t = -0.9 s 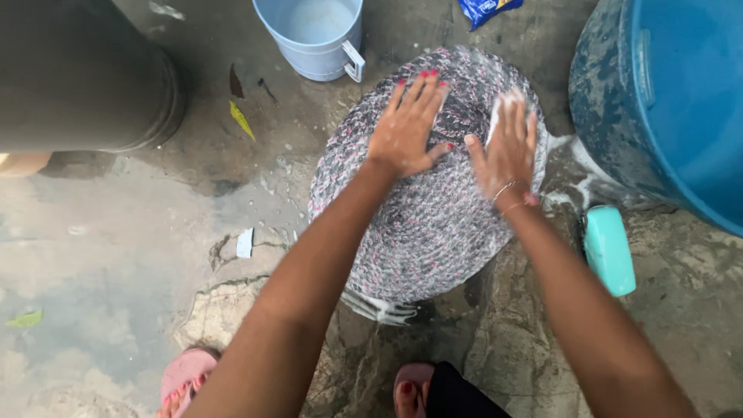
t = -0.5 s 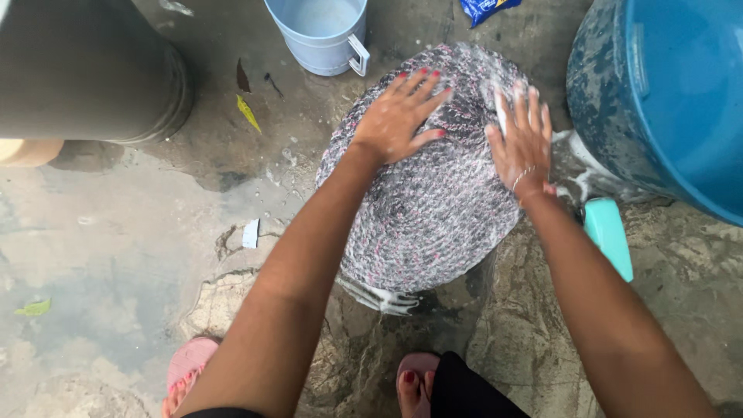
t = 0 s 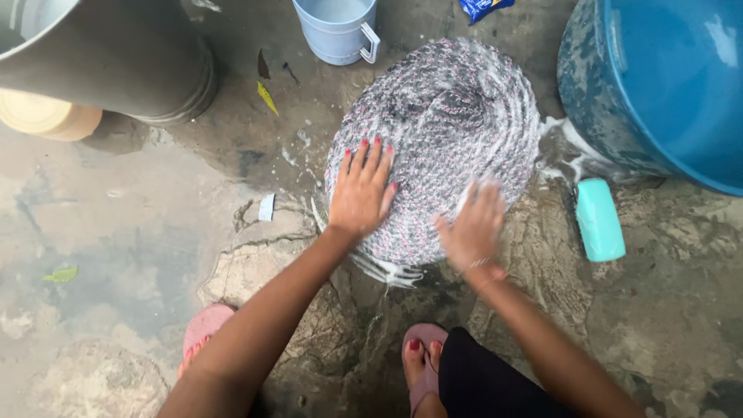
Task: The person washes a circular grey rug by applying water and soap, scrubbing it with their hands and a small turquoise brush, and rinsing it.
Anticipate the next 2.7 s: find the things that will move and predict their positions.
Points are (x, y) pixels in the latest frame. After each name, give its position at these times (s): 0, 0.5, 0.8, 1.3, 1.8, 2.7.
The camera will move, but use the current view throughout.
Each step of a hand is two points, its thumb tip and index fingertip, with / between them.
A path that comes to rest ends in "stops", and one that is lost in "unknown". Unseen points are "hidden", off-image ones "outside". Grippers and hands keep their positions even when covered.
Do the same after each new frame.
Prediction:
left hand: (400, 186)/(395, 148) (431, 233)/(453, 192) (451, 226)/(481, 157) (426, 245)/(436, 192) (388, 249)/(382, 177) (390, 238)/(367, 175)
right hand: (434, 211)/(478, 177) (433, 213)/(490, 155) (468, 179)/(503, 104) (414, 236)/(452, 183) (392, 219)/(423, 167) (397, 256)/(389, 221)

